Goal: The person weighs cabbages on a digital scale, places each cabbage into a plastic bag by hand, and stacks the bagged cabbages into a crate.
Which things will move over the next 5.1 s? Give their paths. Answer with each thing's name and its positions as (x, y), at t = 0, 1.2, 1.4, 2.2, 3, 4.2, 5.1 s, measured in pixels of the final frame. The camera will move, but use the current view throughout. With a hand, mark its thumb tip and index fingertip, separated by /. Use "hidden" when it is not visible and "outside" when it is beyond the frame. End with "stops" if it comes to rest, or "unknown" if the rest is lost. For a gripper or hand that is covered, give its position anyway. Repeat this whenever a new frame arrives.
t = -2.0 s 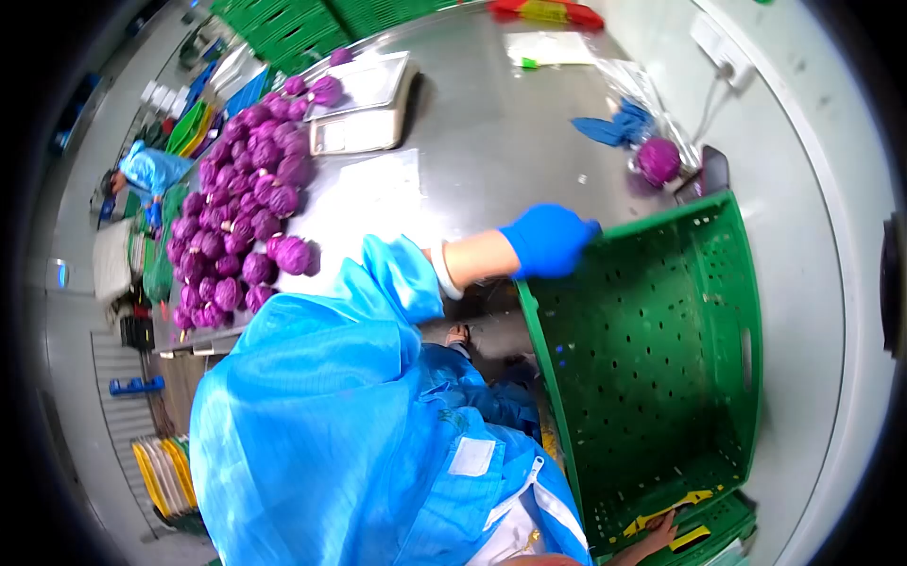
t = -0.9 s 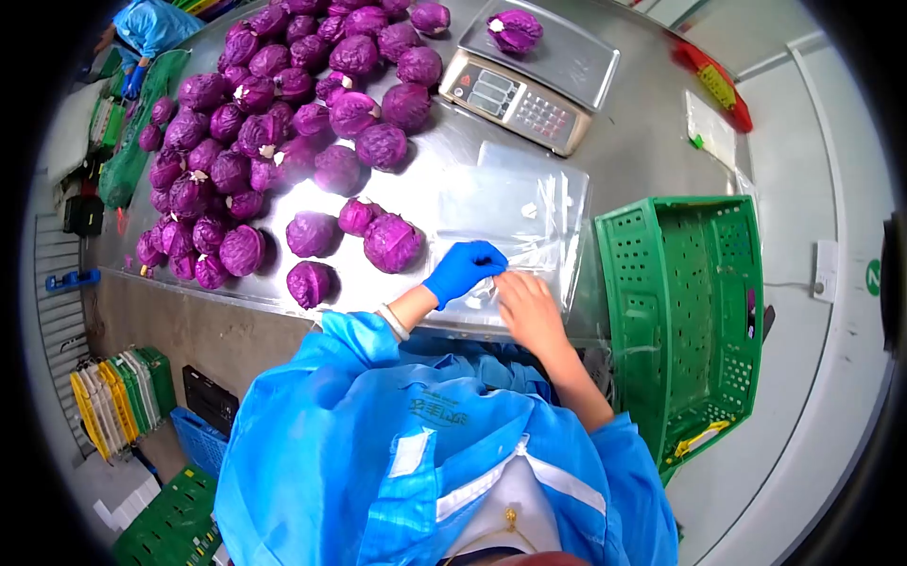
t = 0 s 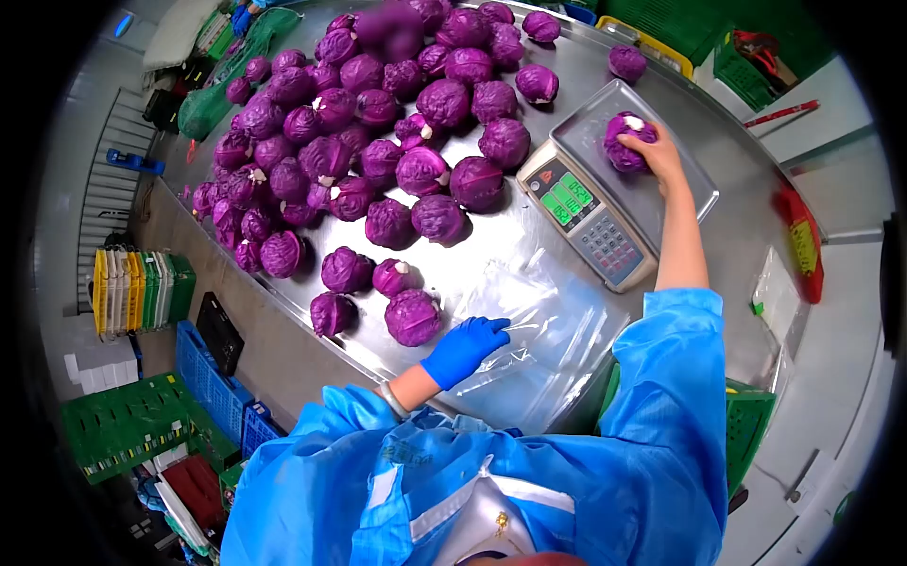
purple cabbage: (628, 143) (452, 388) (442, 409) (439, 397) (429, 400) (442, 395) (727, 434)
clear plastic bag: (522, 318) (459, 367) (445, 404) (437, 422) (422, 421) (439, 389) (730, 432)
left hand: (490, 343)/(508, 336) (431, 430)/(467, 438) (421, 404)/(458, 410) (393, 428)/(392, 401) (372, 435)/(374, 411) (414, 378)/(421, 358) (544, 381)/(553, 360)
right hand: (617, 135)/(637, 118) (485, 411)/(509, 410) (474, 417)/(472, 422) (469, 463)/(482, 464) (509, 539)/(511, 532) (438, 417)/(431, 386) (738, 452)/(734, 432)

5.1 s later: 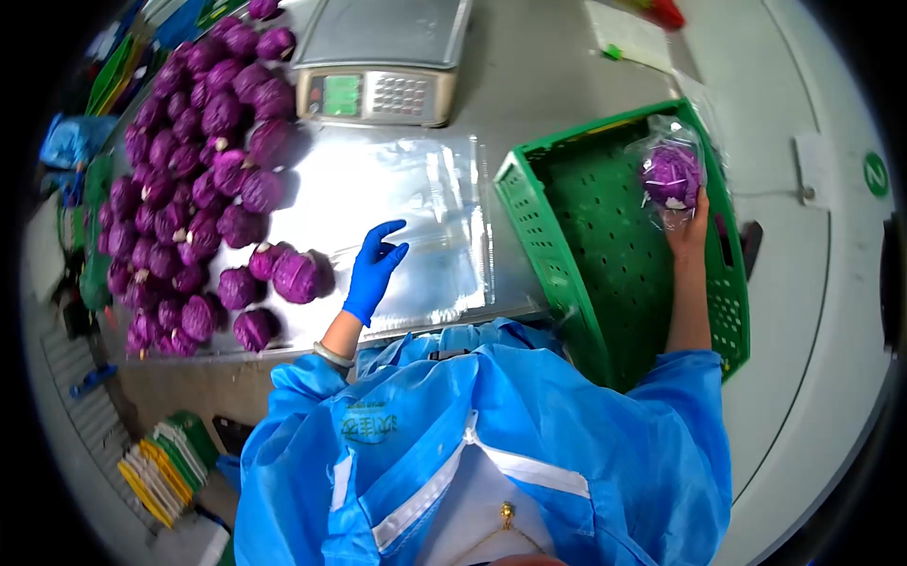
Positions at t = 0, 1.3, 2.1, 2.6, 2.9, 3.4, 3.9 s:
purple cabbage: (670, 175) (618, 167) stops
purple cabbage: (298, 276) (302, 292) (397, 302) (353, 312) (332, 322) (344, 350) (344, 350)
clear plastic bag: (670, 170) (620, 177) stops
clear plastic bag: hidden (370, 285) (358, 280) (350, 315) (356, 350) (363, 377) (360, 378)
left hand: (406, 250)/(402, 226) (392, 314)/(395, 290) (355, 334)/(377, 303) (311, 340)/(326, 325) (312, 388)/(299, 376) (356, 416)/(343, 390) (315, 409)/(292, 393)
right hand: (703, 186)/(682, 172) (302, 314)/(266, 300) (378, 306)/(401, 288) (382, 315)/(397, 318) (404, 379)/(424, 384) (369, 438)/(365, 429) (497, 398)/(489, 388)

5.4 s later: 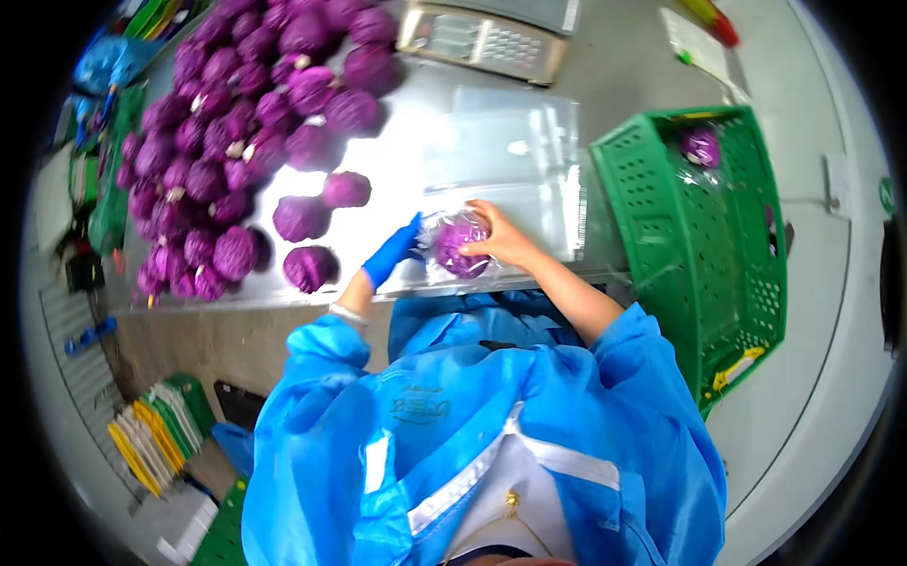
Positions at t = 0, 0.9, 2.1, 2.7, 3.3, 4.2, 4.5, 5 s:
purple cabbage: (462, 245) (686, 155) hidden hidden hidden (679, 157) stops
purple cabbage: hidden hidden (330, 42) outside outside (477, 244) (453, 224) (429, 226)
clear plastic bag: (459, 241) (689, 158) hidden hidden hidden (682, 166) stops
clear plastic bag: hidden hidden (409, 154) (413, 149) (450, 112) (418, 183) (416, 194) (420, 280)
left hand: (419, 221)/(433, 225) (504, 257)/(503, 244) (428, 209)/(441, 200) (423, 202)/(434, 186) (443, 164)/(461, 142) (421, 266)/(453, 218) (414, 264)/(446, 223) (364, 275)/(399, 255)
right hand: (462, 246)/(469, 207) (700, 160)/(696, 153) (298, 48)/(261, 34) (338, 2)/outside outside (455, 226)/(471, 214) (454, 250)/(492, 216) (464, 246)/(478, 255)

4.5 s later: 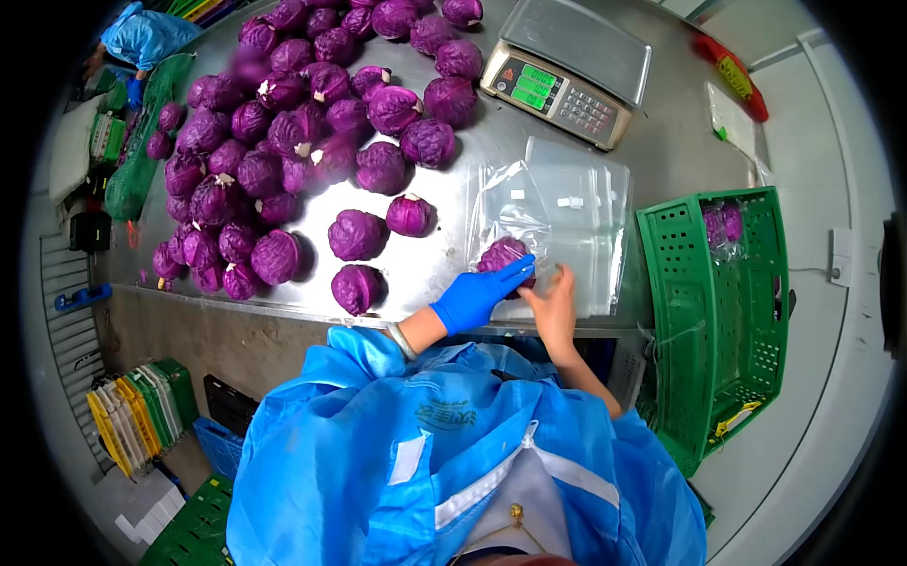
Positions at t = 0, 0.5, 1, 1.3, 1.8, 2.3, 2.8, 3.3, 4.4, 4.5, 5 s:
purple cabbage: (505, 265) (487, 263) (474, 264) (478, 277) (497, 278) (497, 278) (497, 278) (507, 286) (515, 298) (509, 301) (507, 289)
clear plastic bag: (507, 233) (521, 314) (523, 343) (505, 368) (502, 377) (528, 364) (559, 358) (551, 318) (531, 314) (521, 313) (512, 281)
left hand: (489, 297)/(531, 266) (463, 301)/(507, 288) (454, 331)/(470, 317) (456, 388)/(443, 357) (462, 391)/(438, 360) (481, 382)/(501, 355) (545, 374)/(569, 368) (497, 339)/(498, 325) (485, 316)/(483, 327) (476, 314)/(476, 324) (489, 250)/(502, 257)
right hand: (525, 290)/(563, 265) (553, 289)/(561, 299) (551, 315)/(561, 325) (554, 379)/(565, 376) (515, 442)/(516, 430) (562, 368)/(564, 343) (579, 362)/(579, 358) (583, 319)/(589, 323) (554, 328)/(566, 303) (529, 330)/(526, 292) (518, 285)/(527, 250)

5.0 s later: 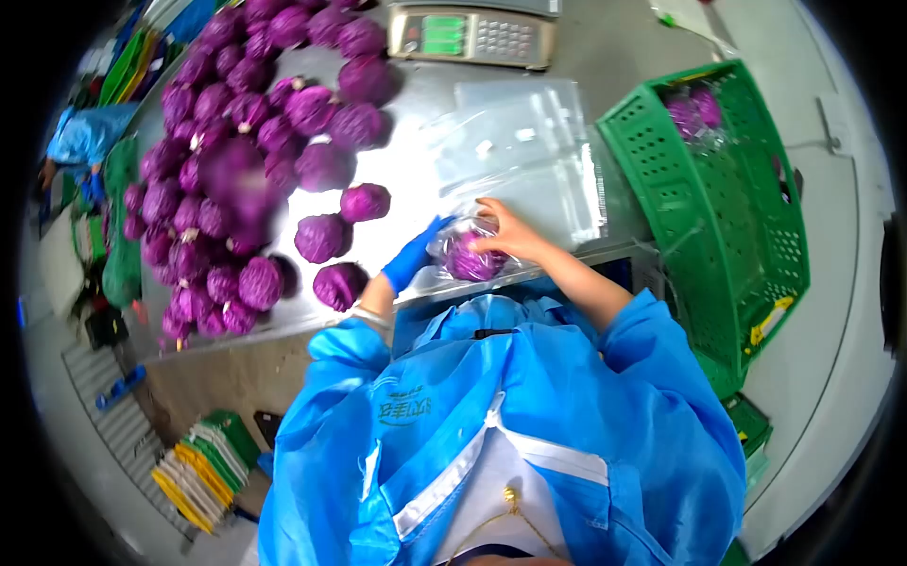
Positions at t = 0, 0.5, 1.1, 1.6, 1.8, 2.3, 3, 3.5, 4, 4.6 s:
purple cabbage: (473, 250) (714, 148) (678, 136) stops
purple cabbage: (259, 283) (259, 283) (259, 283) (259, 283) (259, 283) (274, 305) (441, 237) (463, 231) (410, 245) (455, 308)
clear plastic bag: (468, 243) (715, 137) (680, 141) stops
clear plastic bag: hidden hidden (521, 216) (484, 210) (477, 217) (443, 175) (463, 195) (430, 201) (412, 248) (485, 347)
left hand: (435, 220)/(456, 222) (628, 131)/(615, 85) (507, 248)/(501, 239) (462, 238)/(462, 229) (398, 244)/(389, 236) (438, 260)/(439, 235) (437, 245)/(434, 212) (462, 273)/(473, 223) (404, 257)/(419, 232) (465, 393)/(472, 387)
right hand: (470, 248)/(476, 207) (759, 146)/(722, 123) (678, 141)/(676, 150) (475, 243)/(485, 250) (499, 236)/(510, 230) (262, 335)/(258, 286) (457, 230)/(431, 222) (482, 258)/(502, 224) (453, 227)/(467, 232) (557, 342)/(571, 345)

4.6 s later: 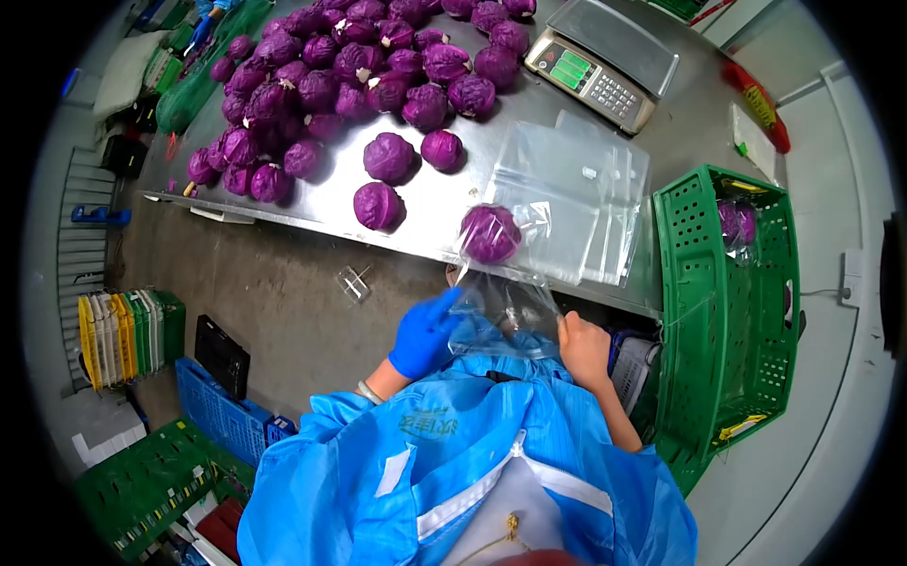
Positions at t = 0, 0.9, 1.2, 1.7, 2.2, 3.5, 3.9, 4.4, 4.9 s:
purple cabbage: (489, 233) (475, 242) (475, 242) (468, 222) (473, 225) (752, 279) stops
clear plastic bag: (499, 280) (478, 287) (478, 287) (467, 219) (472, 223) (752, 285) stops
clear plastic bag: hidden hidden hidden hidden hidden (571, 214) (555, 186) (531, 159) (542, 153)
left hand: (454, 320)/(473, 303) (414, 327)/(406, 291) (447, 310)/(463, 287) (423, 225)/(447, 242) (459, 210)/(459, 196) (548, 227)/(548, 224) (552, 180)/(562, 175) (518, 168)/(532, 159) (503, 145)/(517, 142)
right hand: (559, 320)/(571, 331) (627, 428)/(624, 427) (532, 304)/(519, 286) (501, 201)/(503, 180) (476, 234)/(465, 188) (780, 269)/(789, 269) (569, 221)/(562, 208) (469, 18)/outside (441, 6)/outside

